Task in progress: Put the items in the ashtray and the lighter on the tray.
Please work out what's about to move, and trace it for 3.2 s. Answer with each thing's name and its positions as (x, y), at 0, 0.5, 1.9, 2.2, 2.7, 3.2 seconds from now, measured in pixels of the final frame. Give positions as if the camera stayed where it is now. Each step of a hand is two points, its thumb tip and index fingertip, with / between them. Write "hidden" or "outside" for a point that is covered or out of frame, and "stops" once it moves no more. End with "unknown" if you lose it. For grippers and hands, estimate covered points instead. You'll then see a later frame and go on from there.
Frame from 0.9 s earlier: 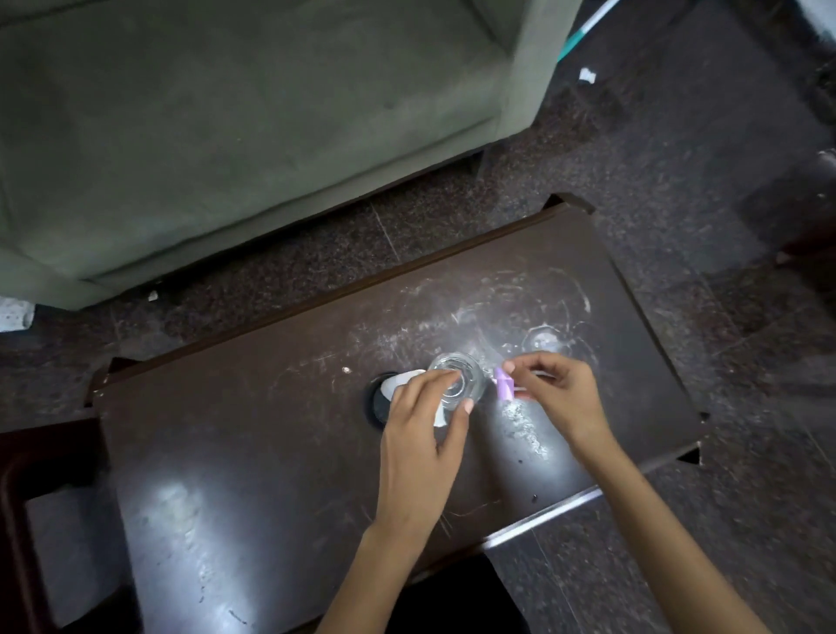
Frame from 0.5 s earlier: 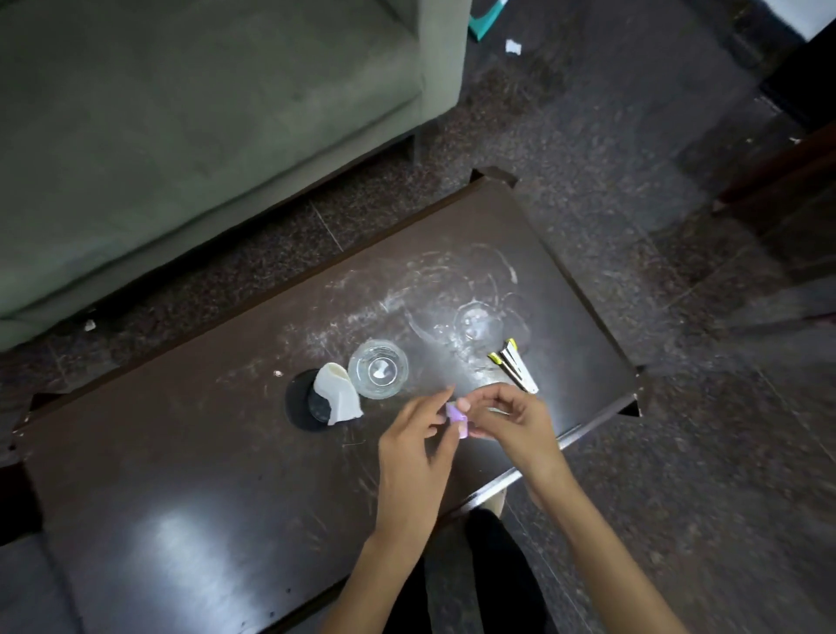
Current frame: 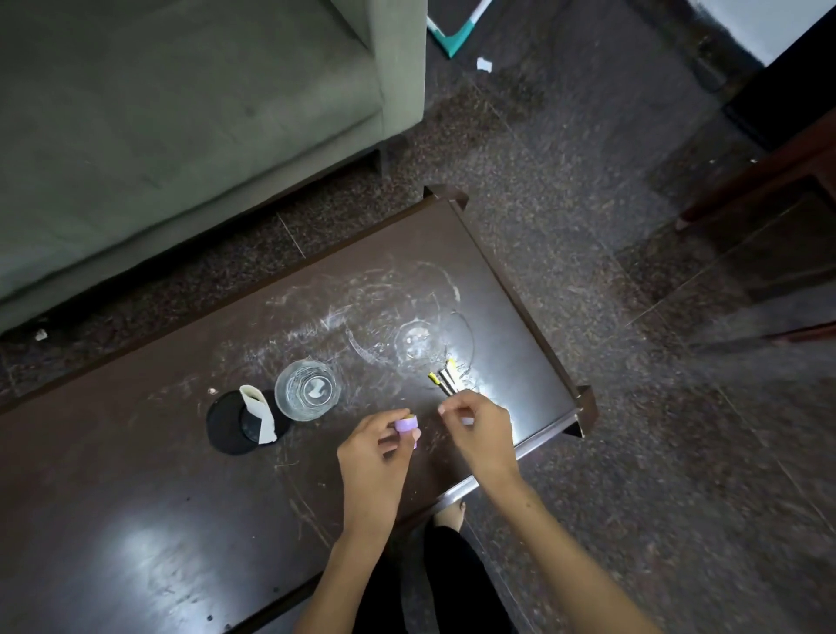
small purple lighter: (406, 425) (385, 448) outside outside outside outside
bunch of yellow-tipped sachets: (445, 379) (431, 383) outside outside outside outside
left hand: (408, 433)/(413, 414) (390, 457)/(389, 438) outside outside outside outside
right hand: (446, 407)/(442, 406) (438, 408)/(428, 382) outside outside outside outside

